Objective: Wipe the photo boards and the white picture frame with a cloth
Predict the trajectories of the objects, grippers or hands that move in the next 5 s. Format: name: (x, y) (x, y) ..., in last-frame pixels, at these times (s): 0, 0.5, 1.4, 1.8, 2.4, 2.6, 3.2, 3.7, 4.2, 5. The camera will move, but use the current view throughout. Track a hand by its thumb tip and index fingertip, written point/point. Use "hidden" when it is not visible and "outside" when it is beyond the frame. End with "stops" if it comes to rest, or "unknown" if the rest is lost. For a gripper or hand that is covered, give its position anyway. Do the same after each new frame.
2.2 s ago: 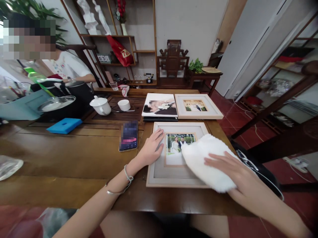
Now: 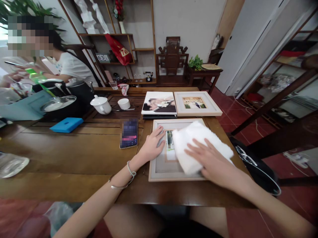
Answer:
white folded cloth: (200, 147) (204, 126) (193, 142) (198, 183) (182, 156) (194, 170) (212, 140) (210, 171) (190, 124) (210, 138)
right hand: (207, 166)/(184, 151) (200, 137)/(192, 123) (185, 154)/(178, 141) (185, 194)/(177, 182) (170, 166)/(164, 154) (191, 188)/(174, 174) (209, 154)/(198, 138) (227, 191)/(192, 172) (185, 133)/(174, 124) (214, 153)/(195, 140)

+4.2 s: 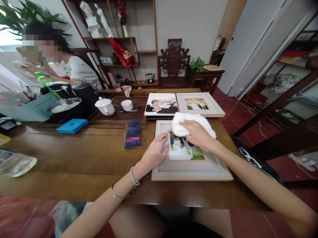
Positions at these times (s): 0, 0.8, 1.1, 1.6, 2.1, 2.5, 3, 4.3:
white folded cloth: (193, 126) (213, 140) (217, 166) (208, 140) (209, 145) (204, 130) (206, 128) (185, 158)
left hand: (168, 145)/(171, 138) (168, 145)/(171, 137) (167, 145)/(171, 137) (165, 143)/(171, 137) (166, 142)/(170, 134) (167, 142)/(170, 135) (167, 142)/(170, 135) (165, 138)/(170, 135)
right hand: (188, 135)/(177, 125) (217, 154)/(198, 142) (227, 187)/(197, 167) (212, 157)/(194, 143) (212, 161)/(194, 147) (201, 142)/(189, 131) (211, 136)/(194, 127) (178, 168)/(170, 155)

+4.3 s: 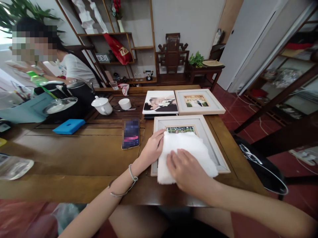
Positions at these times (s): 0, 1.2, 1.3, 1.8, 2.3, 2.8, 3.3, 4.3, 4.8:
white folded cloth: (185, 157) (198, 163) (217, 163) (214, 141) (219, 141) (216, 153) (203, 125) (204, 139) (195, 147)
right hand: (177, 168)/(169, 155) (197, 178)/(179, 164) (222, 181)/(197, 166) (208, 156)/(196, 140) (228, 157)/(205, 142) (222, 172)/(197, 157) (206, 133)/(187, 123) (202, 151)/(184, 140) (193, 163)/(174, 150)

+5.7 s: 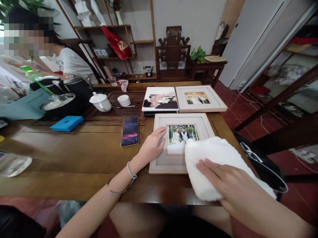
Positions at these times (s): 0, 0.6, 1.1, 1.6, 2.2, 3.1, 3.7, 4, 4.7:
white folded cloth: (222, 169) (202, 118) (215, 146) (202, 156) (187, 149) (214, 147) (212, 122) (204, 145) (175, 117)
right hand: (223, 189)/(196, 165) (197, 129)/(186, 116) (219, 163)/(196, 144) (200, 172)/(180, 153) (178, 161)/(171, 149) (214, 166)/(195, 147) (209, 134)/(198, 121) (213, 156)/(188, 146) (183, 127)/(164, 124)

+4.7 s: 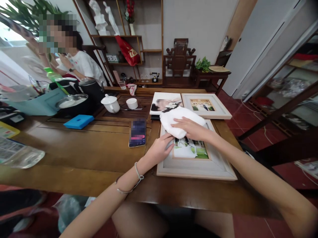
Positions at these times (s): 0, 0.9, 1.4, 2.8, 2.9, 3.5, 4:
white folded cloth: (182, 122) (198, 127) (215, 160) (209, 130) (210, 137) (211, 131) (211, 159)
right hand: (189, 131)/(170, 127) (194, 138)/(183, 128) (215, 173)/(192, 158) (209, 144)/(193, 131) (213, 154)/(194, 139) (207, 143)/(194, 127) (213, 177)/(187, 155)

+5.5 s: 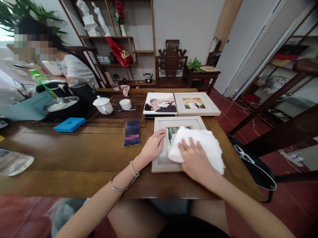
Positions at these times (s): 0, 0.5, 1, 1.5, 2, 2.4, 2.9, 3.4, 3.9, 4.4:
white folded cloth: (197, 150) (192, 173) (205, 133) (215, 133) (202, 143) (175, 115) (200, 130) (197, 121) (214, 139) (199, 131)
right hand: (187, 161)/(178, 144) (193, 190)/(170, 173) (208, 148)/(193, 134) (219, 145)/(205, 131) (208, 155)/(186, 143) (183, 125)/(165, 118) (203, 140)/(187, 134) (192, 131)/(179, 119) (221, 151)/(198, 140) (201, 144)/(185, 133)

